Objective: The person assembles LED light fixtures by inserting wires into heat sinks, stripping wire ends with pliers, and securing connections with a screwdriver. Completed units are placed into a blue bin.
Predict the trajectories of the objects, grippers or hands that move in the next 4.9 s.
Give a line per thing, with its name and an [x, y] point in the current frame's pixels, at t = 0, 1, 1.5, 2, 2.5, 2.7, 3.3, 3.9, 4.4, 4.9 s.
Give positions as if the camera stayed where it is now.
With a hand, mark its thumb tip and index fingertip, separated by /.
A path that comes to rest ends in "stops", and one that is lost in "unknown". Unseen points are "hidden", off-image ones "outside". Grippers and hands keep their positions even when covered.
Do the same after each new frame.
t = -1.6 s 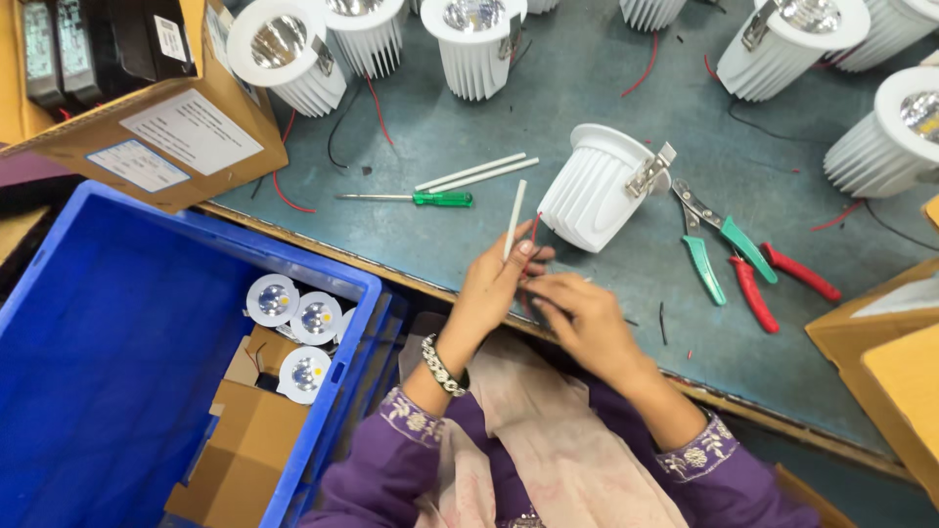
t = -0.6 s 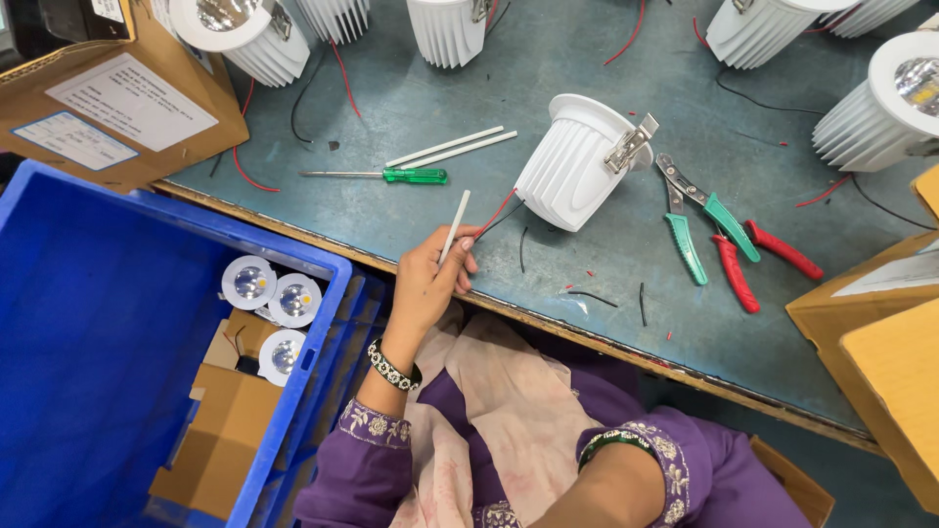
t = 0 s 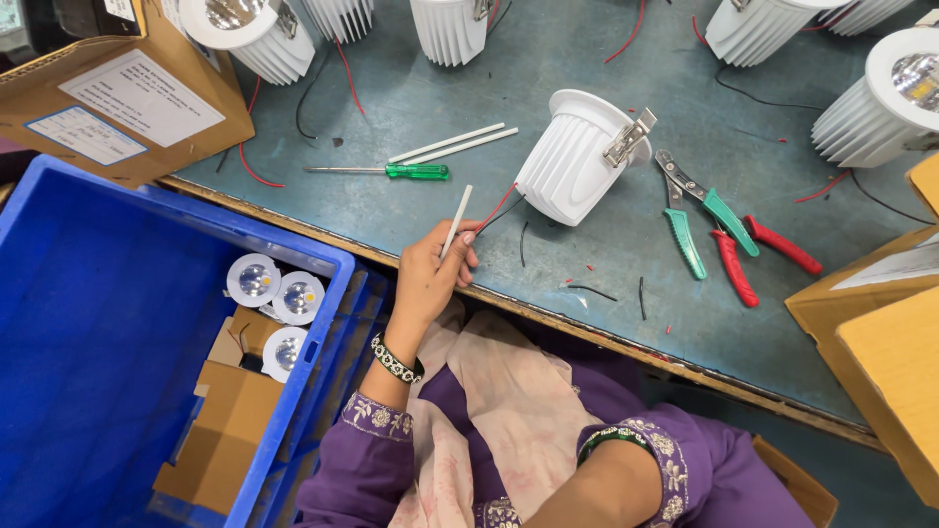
white finned LED light fixture with wires: [578, 157] [566, 159] [568, 146] [554, 143] stops
white insulating sleeve tube: [456, 223] [493, 278] [393, 321] [407, 330] [427, 338] [429, 339] [446, 342] [461, 337] [465, 334] [472, 374]
left hand: [470, 234]/[482, 224] [474, 286]/[497, 256] [378, 336]/[403, 316] [399, 350]/[404, 322] [410, 356]/[423, 327] [410, 357]/[424, 328] [442, 360]/[449, 332] [460, 357]/[466, 330] [464, 356]/[468, 330] [476, 346]/[487, 323]
right hand: [518, 504]/[495, 505] [521, 205]/[512, 225] [513, 223]/[501, 246] [477, 294]/[471, 301] [480, 296]/[474, 303] [480, 296]/[474, 303] [479, 298]/[477, 306] [478, 298]/[474, 307] [476, 287]/[465, 303] [477, 289]/[470, 305]

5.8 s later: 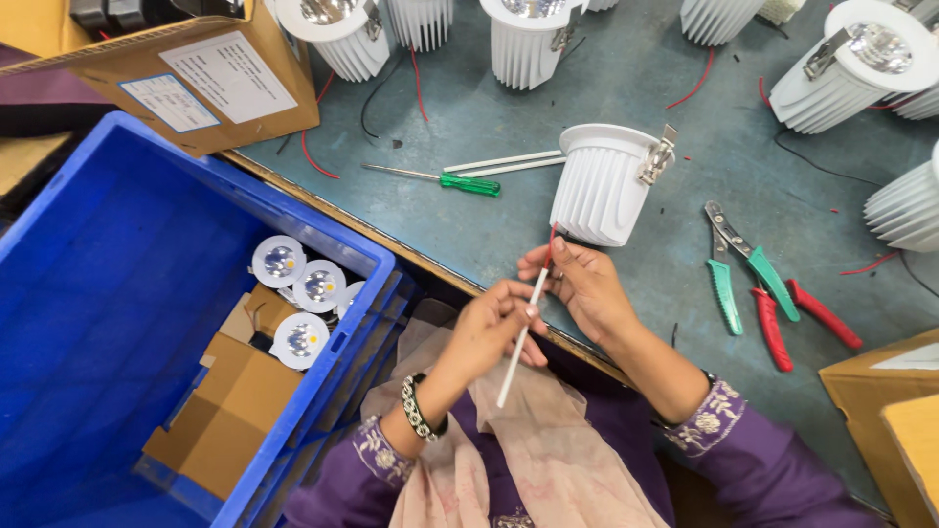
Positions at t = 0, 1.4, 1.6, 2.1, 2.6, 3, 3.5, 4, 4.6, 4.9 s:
white finned LED light fixture with wires: [603, 183] [640, 178] [643, 186] [668, 219] [653, 218] [668, 218] [707, 224] [711, 233] [700, 236] [801, 252]
white insulating sleeve tube: [522, 337] [549, 289] [545, 290] [583, 244] [563, 279] [570, 282] [565, 286] [576, 283] [578, 263] [578, 263]
left hand: [528, 306]/[537, 296] [569, 248]/[579, 252] [575, 240]/[589, 250] [588, 247]/[576, 239] [571, 287]/[564, 274] [572, 285]/[562, 262] [549, 290]/[548, 293] [561, 288]/[555, 285] [502, 241]/[504, 224] [524, 281]/[532, 257]
right hand: [558, 242]/[532, 261] [662, 149]/[665, 151] [669, 153]/[671, 158] [700, 167]/[690, 169] [691, 253]/[687, 221] [685, 253]/[676, 220] [686, 255]/[677, 220] [692, 257]/[679, 223] [747, 223]/[741, 196] [888, 290]/[876, 267]

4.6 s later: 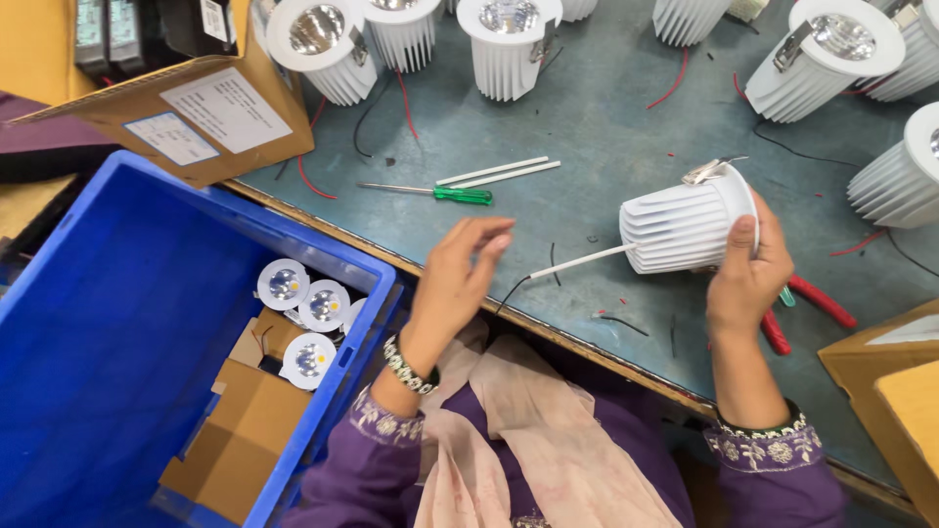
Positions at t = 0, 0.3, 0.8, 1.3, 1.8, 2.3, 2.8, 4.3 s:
white finned LED light fixture with wires: [687, 223] [781, 233] [781, 233] [785, 241] [787, 224] [804, 226] [735, 241] [721, 227]
white insulating sleeve tube: [581, 260] [581, 260] [608, 255] [584, 266] [600, 260] [610, 258] [618, 256] [614, 247]
red-handled wire cutters: [800, 305] [800, 305] [800, 305] [800, 305] [800, 305] [800, 305] [760, 291] [729, 363]
left hand: [507, 242]/[508, 225] [530, 280]/[537, 256] [562, 280]/[559, 265] [557, 266]/[561, 258] [571, 277]/[545, 248] [607, 267]/[617, 255] [627, 299]/[625, 294] [617, 289]/[616, 283]
right hand: [746, 215]/[741, 189] [890, 275]/[879, 253] [709, 308]/[724, 296] [587, 262]/[589, 262] [599, 261]/[600, 253] [609, 263]/[614, 256] [732, 295]/[789, 261] [705, 354]/[735, 287]

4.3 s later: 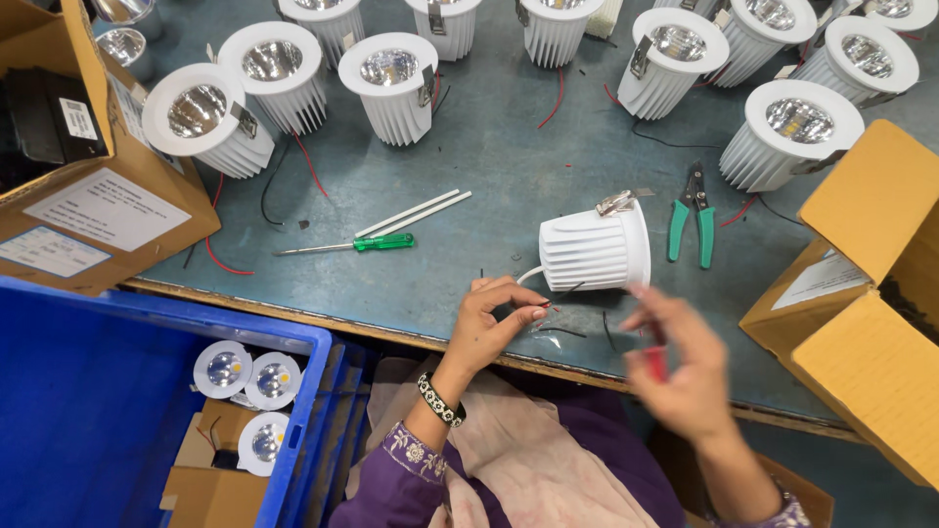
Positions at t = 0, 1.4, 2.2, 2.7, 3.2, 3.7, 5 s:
white finned LED light fixture with wires: [596, 248] [592, 260] [592, 255] [604, 236] [597, 225] [608, 229] [594, 255]
red-handled wire cutters: [654, 356] [584, 346] [595, 343] [696, 311] stops
right hand: [632, 354]/[638, 287] [574, 352]/[574, 305] [589, 337]/[590, 310] [674, 289]/[715, 258] [555, 319]/[559, 310] [560, 309]/[558, 311] [660, 236]/[691, 207]

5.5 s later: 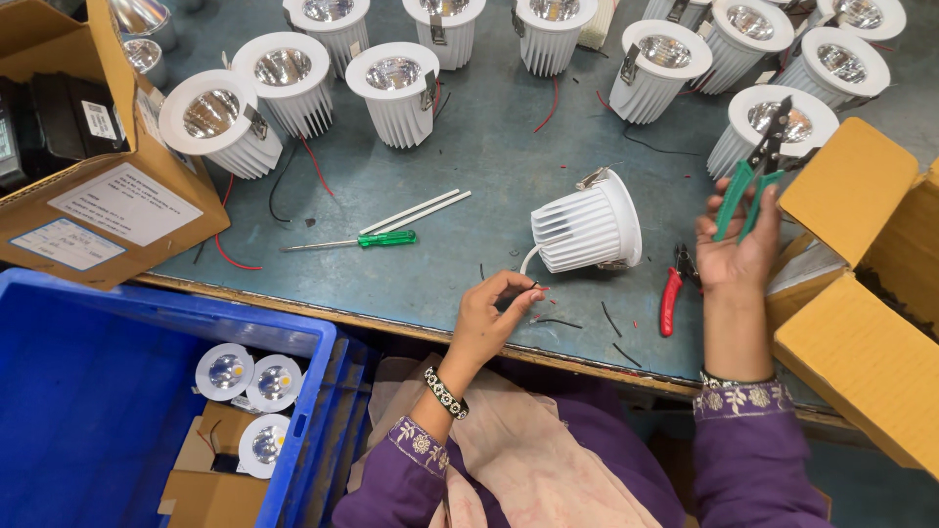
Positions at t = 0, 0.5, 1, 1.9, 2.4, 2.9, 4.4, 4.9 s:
green-handled wire stripper: [759, 166] [673, 257] [579, 299] [575, 294] [574, 292] [573, 298] [637, 276] [637, 279]
left hand: [535, 293]/[531, 289] [529, 293]/[529, 287] [523, 294]/[527, 286] [517, 290]/[523, 282] [521, 292]/[526, 287] [519, 291]/[525, 284] [518, 280]/[535, 283] [532, 292]/[526, 291]
right hand: [775, 188]/[751, 189] [638, 279]/[616, 270] [616, 326]/[600, 281] [587, 316]/[584, 282] [604, 308]/[586, 287] [572, 323]/[581, 298] [655, 305]/[614, 312] [603, 308]/[592, 292]

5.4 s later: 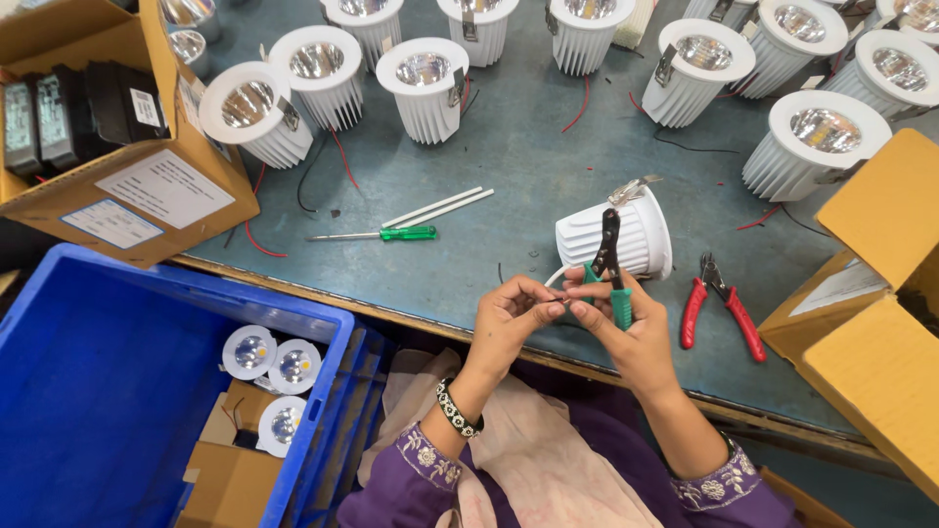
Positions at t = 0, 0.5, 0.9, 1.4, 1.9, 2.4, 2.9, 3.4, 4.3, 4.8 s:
green-handled wire stripper: [607, 267] [612, 269] [641, 298] [605, 323] [606, 325] [605, 327] [608, 326] [608, 331] [607, 333] [695, 305]
left hand: [555, 305]/[548, 299] [562, 315]/[556, 305] [537, 300]/[543, 300] [548, 317]/[549, 320] [554, 324]/[552, 326] [553, 326]/[554, 329] [555, 330]/[557, 331] [553, 327]/[557, 328] [552, 313]/[560, 331] [554, 309]/[570, 320]
right hand: [576, 309]/[572, 291] [579, 307]/[579, 301] [614, 318]/[608, 303] [630, 355]/[609, 321] [630, 353]/[611, 318] [623, 358]/[600, 314] [623, 359]/[606, 320] [617, 361]/[611, 334] [593, 355]/[623, 341] [702, 324]/[677, 360]

